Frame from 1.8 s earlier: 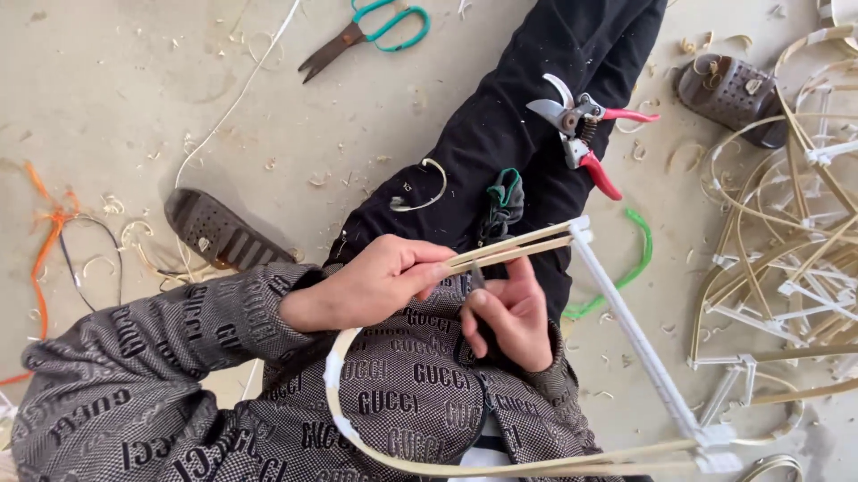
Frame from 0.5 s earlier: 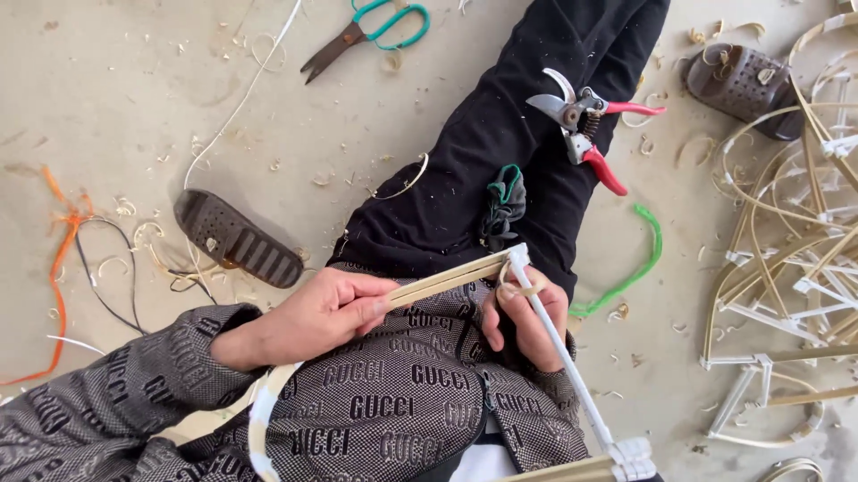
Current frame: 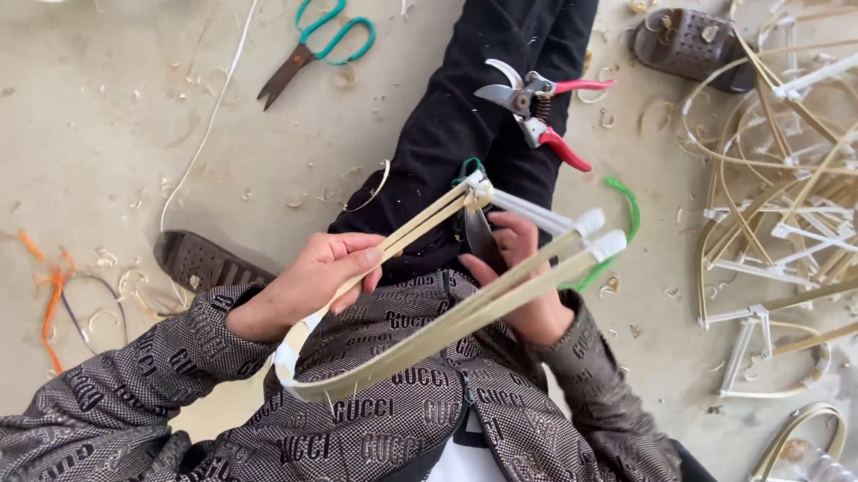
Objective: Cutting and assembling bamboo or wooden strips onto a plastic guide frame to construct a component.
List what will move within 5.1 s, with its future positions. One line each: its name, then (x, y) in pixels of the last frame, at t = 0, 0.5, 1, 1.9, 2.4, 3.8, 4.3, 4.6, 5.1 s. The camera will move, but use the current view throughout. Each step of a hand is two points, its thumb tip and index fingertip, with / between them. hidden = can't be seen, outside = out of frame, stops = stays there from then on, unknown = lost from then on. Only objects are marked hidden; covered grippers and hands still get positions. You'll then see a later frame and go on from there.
D-shaped bamboo frame with white crossbar: (449, 295) (419, 113) outside (551, 185) (611, 233) (555, 312) (564, 320) (593, 324) (578, 328)
wooden-handled knife: (483, 241) (530, 165) (526, 284) (529, 263) (476, 304) (535, 308) (516, 308) (452, 296) (449, 296)
left hand: (376, 252)/(401, 252) (438, 201)/(462, 204) (399, 47)/(396, 17) (405, 184)/(435, 171) (438, 185)/(468, 180) (399, 242)/(422, 243) (406, 250)/(430, 253) (423, 238)/(447, 240) (408, 248)/(429, 254)
right hand: (468, 260)/(501, 214) (519, 176)/(526, 119) (503, 202)/(482, 167) (536, 201)/(507, 187) (448, 257)/(449, 218) (526, 246)/(526, 225) (495, 263)/(493, 241) (453, 286)/(454, 246) (450, 286)/(447, 257)

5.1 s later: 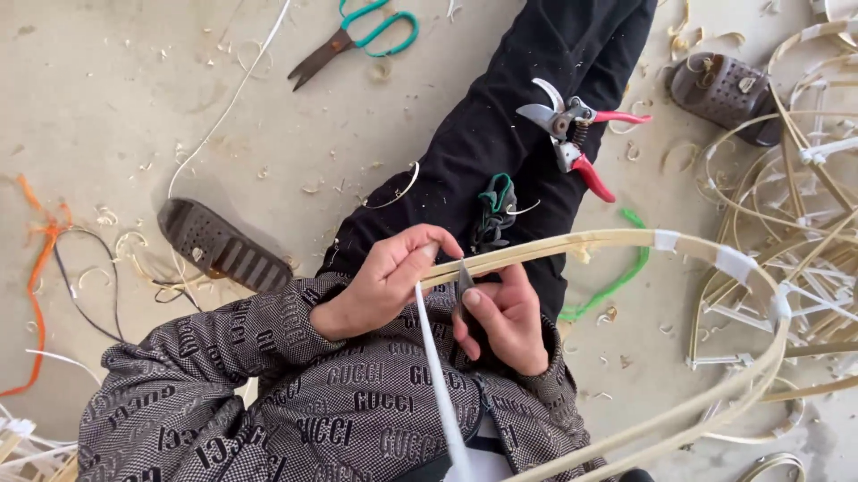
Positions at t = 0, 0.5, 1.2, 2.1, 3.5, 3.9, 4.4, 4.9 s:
D-shaped bamboo frame with white crossbar: (597, 355) (532, 354) (472, 373) (424, 336) (487, 268) (453, 286) (449, 307) (454, 322)
wooden-handled knife: (466, 301) (511, 315) (467, 301) (485, 327) (536, 296) (509, 322) (493, 286) (504, 313)
left hand: (433, 248)/(453, 256) (402, 277)/(427, 274) (417, 297)/(453, 285) (402, 286)/(432, 271) (449, 224)/(473, 203) (456, 217)/(468, 226) (452, 225)/(469, 230) (453, 227)/(470, 231)
right hand: (469, 291)/(469, 262) (509, 273)/(504, 253) (472, 289)/(469, 268) (466, 255)/(464, 242) (543, 222)/(526, 182) (476, 242)/(472, 213) (475, 241)/(472, 223) (474, 246)/(469, 224)

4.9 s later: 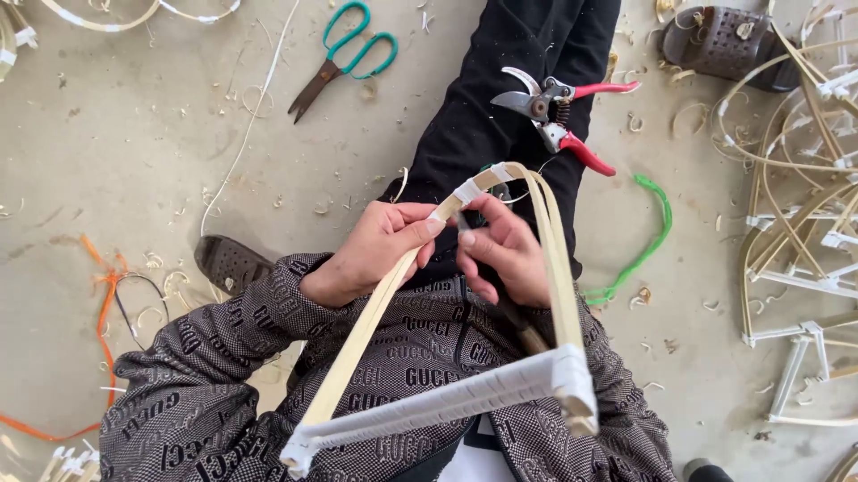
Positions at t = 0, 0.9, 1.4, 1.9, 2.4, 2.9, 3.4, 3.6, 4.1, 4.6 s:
D-shaped bamboo frame with white crossbar: (456, 315) (449, 257) (532, 245) (531, 239) (540, 227) (426, 111) (525, 175) (534, 187) (413, 54) (532, 226)
wooden-handled knife: (503, 297) (522, 321) (519, 318) (518, 311) (512, 315) (514, 298) (521, 289) (521, 296) (497, 312) (532, 247)
left hand: (437, 222)/(458, 224) (439, 231)/(458, 228) (433, 219)/(449, 213) (429, 228)/(445, 221) (434, 224)/(450, 223) (426, 215)/(436, 216) (424, 229)/(437, 228) (422, 231)/(437, 228) (403, 139)/(388, 139) (426, 170)/(455, 172)
right hand: (460, 236)/(453, 217) (458, 225)/(447, 209) (451, 239)/(444, 209) (454, 237)/(447, 220) (453, 235)/(446, 216) (474, 223)/(475, 172) (474, 206)/(467, 193) (469, 215)/(461, 198) (443, 242)/(445, 181) (502, 170)/(497, 143)

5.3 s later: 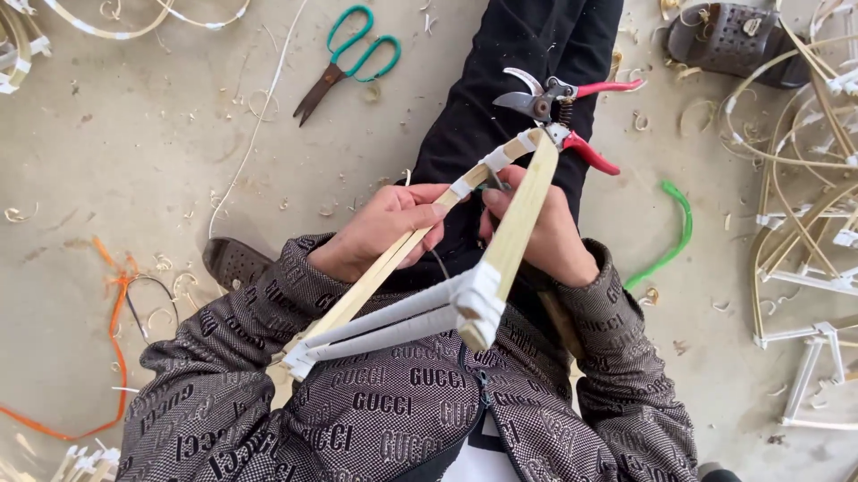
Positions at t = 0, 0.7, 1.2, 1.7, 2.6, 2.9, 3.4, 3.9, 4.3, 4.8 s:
D-shaped bamboo frame with white crossbar: (442, 261) (532, 204) (528, 218) (590, 195) (604, 260) (618, 284) (630, 287) (582, 283) (574, 295) (545, 293)
wooden-handled knife: (543, 281) (508, 317) (554, 278) (502, 332) (492, 313) (474, 290) (469, 288) (498, 312) (499, 308) (496, 305)
left hand: (442, 207)/(468, 196) (423, 197)/(451, 175) (426, 208)/(458, 190) (443, 190)/(475, 185) (439, 197)/(464, 202) (447, 206)/(472, 213) (448, 219)/(476, 222) (427, 226)/(455, 233) (422, 249)/(452, 250) (413, 261)/(440, 256)
right hand: (488, 199)/(486, 192) (455, 241)/(446, 212) (532, 180)/(530, 162) (441, 248)/(443, 224) (454, 258)/(452, 195) (454, 265)/(465, 206) (456, 273)/(461, 213) (477, 264)/(471, 229) (482, 262)/(474, 245) (474, 263)/(471, 255)

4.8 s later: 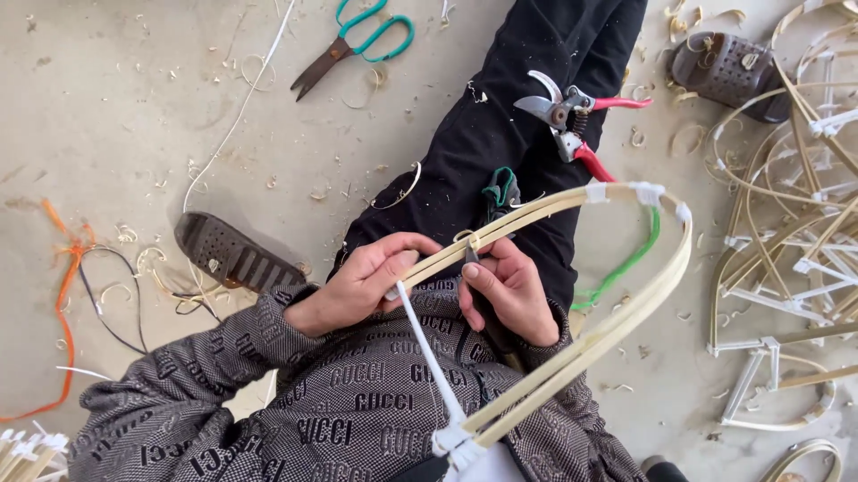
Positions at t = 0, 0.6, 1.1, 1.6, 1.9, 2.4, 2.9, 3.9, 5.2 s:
D-shaped bamboo frame with white crossbar: (543, 308) (512, 352) (455, 367) (432, 376) (423, 355) (411, 280) (393, 335) (421, 342) (487, 99)
wooden-handled knife: (488, 311) (468, 309) (479, 309) (473, 313) (476, 304) (451, 251) (454, 282) (454, 275) hidden
left hand: (412, 257)/(439, 255) (413, 279)/(442, 271) (364, 307)/(394, 293) (346, 313)/(373, 298) (363, 292)/(400, 261) (406, 255)/(426, 242) (414, 271)/(438, 264) (439, 260)/(457, 259) (520, 196)/(539, 205)
right hand: (472, 266)/(468, 256) (460, 281)/(459, 260) (476, 276)/(474, 260) (474, 286)/(468, 273) (475, 273)/(470, 265) (459, 260)/(457, 246) (461, 271)/(450, 268) (457, 265)/(455, 244) (558, 189)/(569, 172)

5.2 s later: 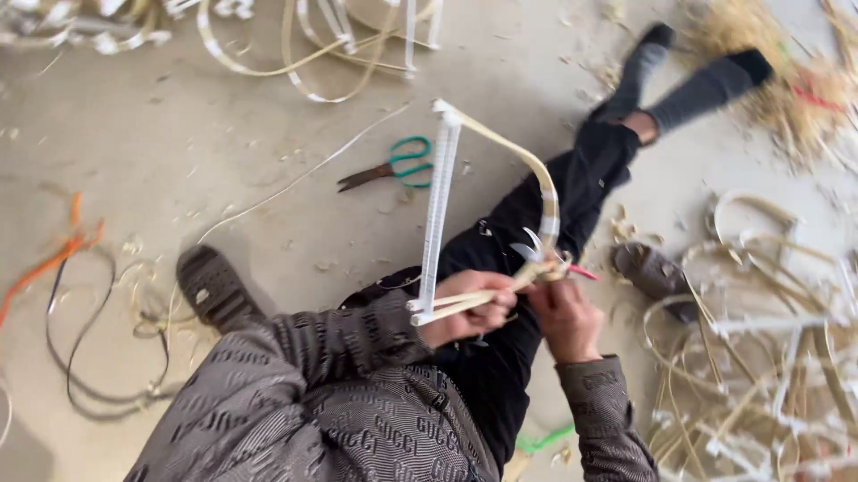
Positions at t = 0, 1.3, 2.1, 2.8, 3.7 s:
D-shaped bamboo frame with white crossbar: (483, 214) (693, 262) (589, 250) (551, 209) (454, 187)
D-shaped bamboo frame with white crossbar: hidden hidden (608, 250) (565, 202) (465, 163)
D-shaped bamboo frame with white crossbar: hidden hidden hidden outside (497, 143)
left hand: (513, 289)/(529, 296) (679, 244)/(747, 222) (664, 218)/(698, 236) (708, 253)/(731, 254) (598, 99)/(652, 114)
right hand: (544, 284)/(551, 270) (704, 314)/(754, 278) (709, 350)/(744, 347) (736, 367)/(721, 352) (588, 298)/(627, 263)

